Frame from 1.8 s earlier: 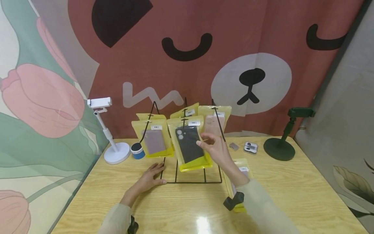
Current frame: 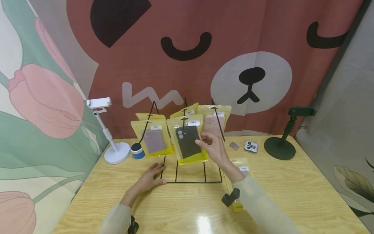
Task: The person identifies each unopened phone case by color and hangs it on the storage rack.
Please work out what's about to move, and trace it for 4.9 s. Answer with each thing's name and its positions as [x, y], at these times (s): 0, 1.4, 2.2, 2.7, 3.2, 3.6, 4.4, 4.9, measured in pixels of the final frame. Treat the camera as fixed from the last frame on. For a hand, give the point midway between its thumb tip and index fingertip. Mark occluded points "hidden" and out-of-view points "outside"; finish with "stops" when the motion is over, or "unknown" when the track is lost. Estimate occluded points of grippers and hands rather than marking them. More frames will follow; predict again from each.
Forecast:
right hand: [199, 138] [225, 162] [256, 182] [255, 184] [245, 184] [246, 184] [252, 180] [255, 179]

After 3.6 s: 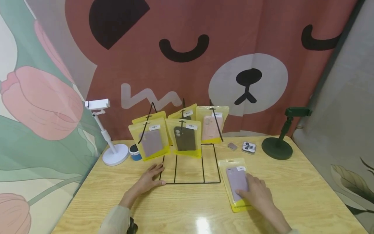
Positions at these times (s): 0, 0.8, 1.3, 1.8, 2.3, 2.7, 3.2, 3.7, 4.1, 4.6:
purple phone case in yellow pouch: [238, 184] [238, 184] [240, 184] [240, 183] [240, 185] [241, 189] [242, 187] [239, 183] [230, 184] [217, 183]
right hand: [244, 183] [250, 180] [254, 178] [252, 177] [249, 180] [252, 185] [254, 184] [251, 180] [242, 182] [229, 179]

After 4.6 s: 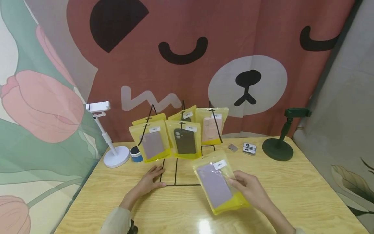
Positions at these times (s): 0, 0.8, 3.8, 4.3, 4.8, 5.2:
purple phone case in yellow pouch: [217, 184] [195, 174] [150, 170] [150, 165] [151, 159] [152, 156]
right hand: [229, 181] [208, 171] [163, 167] [162, 163] [163, 157] [164, 157]

